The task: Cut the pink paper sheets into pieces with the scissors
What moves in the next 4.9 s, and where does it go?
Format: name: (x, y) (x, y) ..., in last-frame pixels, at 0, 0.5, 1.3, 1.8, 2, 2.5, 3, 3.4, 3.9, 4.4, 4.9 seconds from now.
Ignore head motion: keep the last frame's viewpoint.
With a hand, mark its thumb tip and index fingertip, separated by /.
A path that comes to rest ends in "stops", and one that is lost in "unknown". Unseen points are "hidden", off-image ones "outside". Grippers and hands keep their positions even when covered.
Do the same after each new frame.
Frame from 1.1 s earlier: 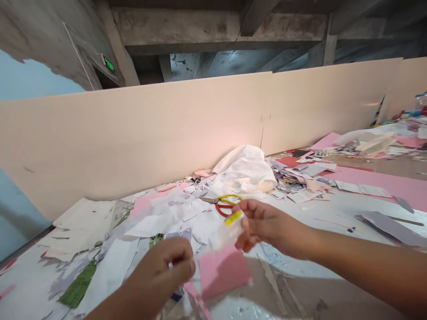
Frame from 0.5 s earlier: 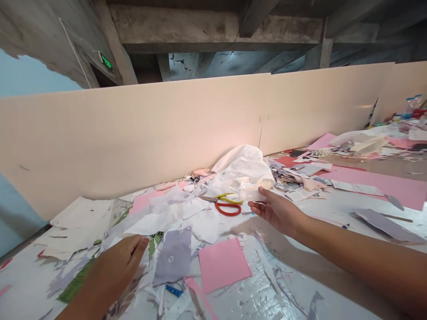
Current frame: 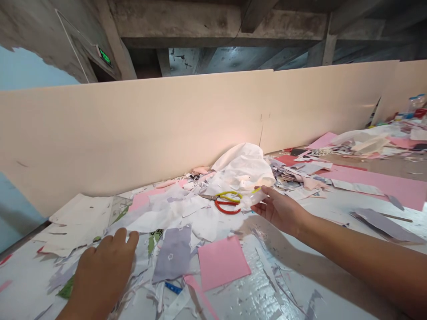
small clear glue bottle with yellow label: (254, 197) (254, 202) (253, 201) (248, 204) (245, 199) (199, 219) (199, 221) (200, 222) (199, 223) (200, 223) (203, 229)
pink paper square: (223, 262) (223, 262) (222, 254) (220, 243) (220, 249) (217, 255) (216, 257) (216, 257) (216, 256) (214, 257) (214, 259)
left hand: (120, 250)/(132, 246) (122, 260)/(150, 239) outside/(215, 276) outside/(217, 270) outside/(219, 272) outside/(214, 275) outside/(217, 278) outside/(216, 279) outside/(217, 277) outside/(219, 288) outside/(215, 295)
right hand: (261, 188)/(258, 188) (255, 189)/(255, 185) (257, 190)/(250, 183) (255, 190)/(247, 184) (245, 195)/(245, 181) (197, 222)/(195, 211) (196, 226)/(194, 213) (197, 225)/(196, 215) (197, 225)/(196, 215) (197, 226)/(197, 217) (199, 231)/(201, 222)

